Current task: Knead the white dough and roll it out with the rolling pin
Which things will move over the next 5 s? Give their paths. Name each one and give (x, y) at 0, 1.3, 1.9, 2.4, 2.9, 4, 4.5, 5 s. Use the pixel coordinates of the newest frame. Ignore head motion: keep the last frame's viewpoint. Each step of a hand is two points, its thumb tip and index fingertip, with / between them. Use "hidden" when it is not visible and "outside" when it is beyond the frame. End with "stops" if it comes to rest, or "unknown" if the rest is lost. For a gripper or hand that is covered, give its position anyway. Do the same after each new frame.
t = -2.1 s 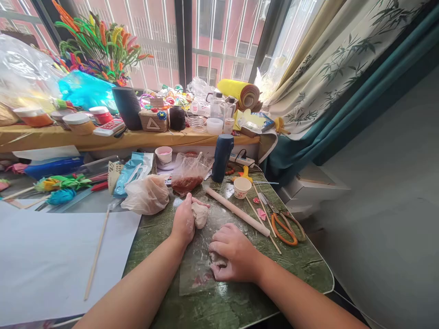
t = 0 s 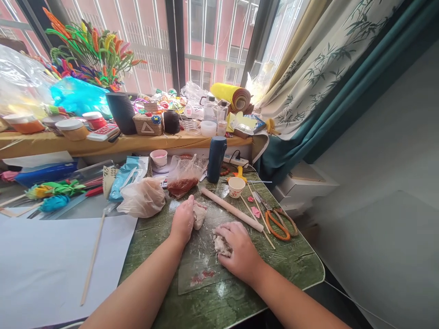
white dough lump: (199, 215) hidden (190, 219) stops
white dough lump: (222, 245) (238, 225) (234, 233) (237, 246) (231, 230) (235, 216) (236, 211) (229, 233)
left hand: (195, 195)/(201, 208) (201, 205)/(204, 212) (237, 249)/(235, 212) (242, 247)/(244, 235) (240, 239)/(241, 221) (238, 229)/(234, 241) (237, 209)/(238, 205) (228, 234)/(237, 214)
right hand: (224, 254)/(214, 233) (245, 209)/(231, 207) (237, 213)/(224, 210) (235, 207)/(231, 222) (239, 205)/(225, 210) (232, 208)/(217, 215) (242, 200)/(234, 199) (240, 202)/(220, 201)

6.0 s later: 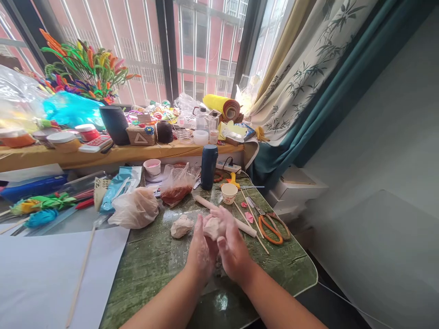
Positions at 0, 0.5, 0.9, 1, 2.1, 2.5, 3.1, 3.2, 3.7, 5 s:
white dough lump: (213, 228) (228, 238) (225, 243) (223, 244) (222, 241) (221, 240) (202, 230) (200, 228) (207, 251) (219, 246)
left hand: (201, 215)/(216, 213) (225, 234)/(232, 222) (224, 239)/(231, 249) (222, 236)/(228, 250) (237, 256)/(229, 217) (226, 245)/(219, 207) (192, 208)/(194, 217) (191, 208)/(194, 216) (192, 210)/(189, 222) (232, 252)/(229, 225)
right hand: (218, 236)/(218, 214) (235, 213)/(220, 215) unknown

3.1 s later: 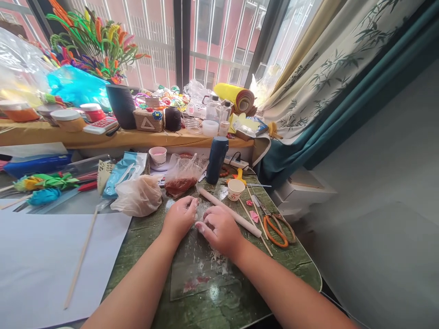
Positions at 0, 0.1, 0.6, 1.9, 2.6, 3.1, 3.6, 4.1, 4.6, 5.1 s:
white dough lump: (208, 224) (205, 222) (211, 246) (227, 245) (184, 209) stops
left hand: (197, 201)/(199, 209) (197, 200)/(199, 209) (197, 202)/(193, 214) (240, 253)/(238, 224) (179, 194)/(187, 201) (181, 188)/(187, 198) stops
right hand: (198, 225)/(201, 230) (199, 229)/(196, 221) (205, 257)/(199, 239) (243, 217)/(208, 215) (238, 289)/(224, 234) (224, 265)/(215, 230) (213, 264)/(205, 227) (212, 239)/(214, 233) (208, 234)/(215, 224) (214, 245)/(210, 239)

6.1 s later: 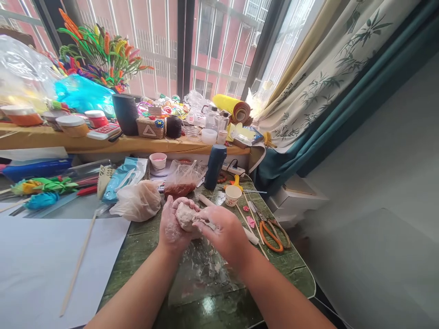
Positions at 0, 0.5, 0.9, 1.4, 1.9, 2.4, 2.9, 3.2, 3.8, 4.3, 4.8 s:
white dough lump: (186, 216) (184, 217) (192, 227) (198, 232) (178, 216) (179, 214) stops
left hand: (173, 194)/(185, 204) (170, 196)/(180, 204) (184, 206)/(196, 216) (190, 209)/(200, 222) (167, 198)/(174, 206) (169, 198)/(176, 206) (169, 197)/(176, 206) (169, 196)/(177, 205) (169, 195)/(177, 205) (169, 194)/(178, 204) (165, 193)/(174, 203)
right hand: (197, 223)/(192, 219) (198, 233)/(193, 212) (206, 199)/(197, 196) (224, 207)/(218, 201) (212, 257)/(213, 236) (213, 256)/(209, 253) (217, 247)/(211, 242) (218, 248)/(219, 233) (214, 238)/(218, 238) (218, 238)/(221, 242) (213, 235)/(220, 250)

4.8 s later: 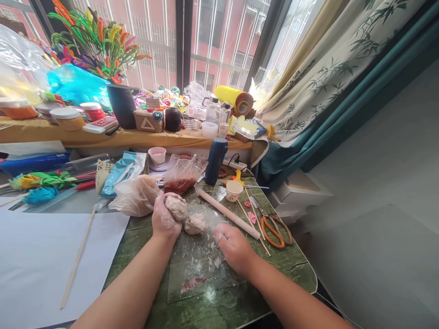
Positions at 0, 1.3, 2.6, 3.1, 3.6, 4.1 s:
white dough lump: (195, 224) (195, 224) (212, 243) (210, 241) (216, 243) (217, 250)
white dough lump: (176, 207) (183, 215) (176, 210) (178, 209) (179, 208) (184, 210)
left hand: (164, 188)/(173, 198) (177, 192)/(181, 205) (161, 197)/(172, 199) (162, 194)/(175, 199) (167, 191)/(181, 200) (173, 191)/(186, 201)
right hand: (213, 231)/(219, 246) (219, 235)/(212, 223) (212, 254)/(207, 243) (206, 250)/(202, 240) (216, 252)/(210, 244) (215, 260)/(209, 249)

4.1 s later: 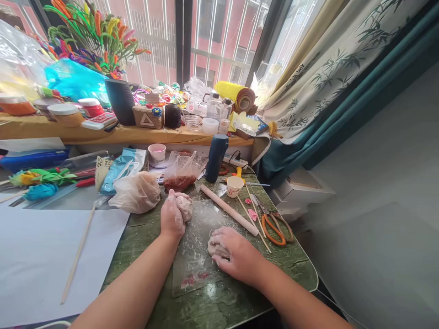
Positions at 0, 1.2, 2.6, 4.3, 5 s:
white dough lump: (217, 247) (226, 247) (218, 220) (220, 233) (208, 226)
white dough lump: (183, 207) (184, 207) (195, 213) (193, 220) (193, 220)
left hand: (172, 187)/(185, 198) (176, 188)/(186, 198) (191, 200)/(199, 210) (232, 249)/(228, 208) (216, 217)/(215, 219)
right hand: (215, 256)/(208, 246) (220, 257)/(218, 239) (229, 205)/(219, 205) (227, 205)/(217, 209) (237, 211)/(223, 206)

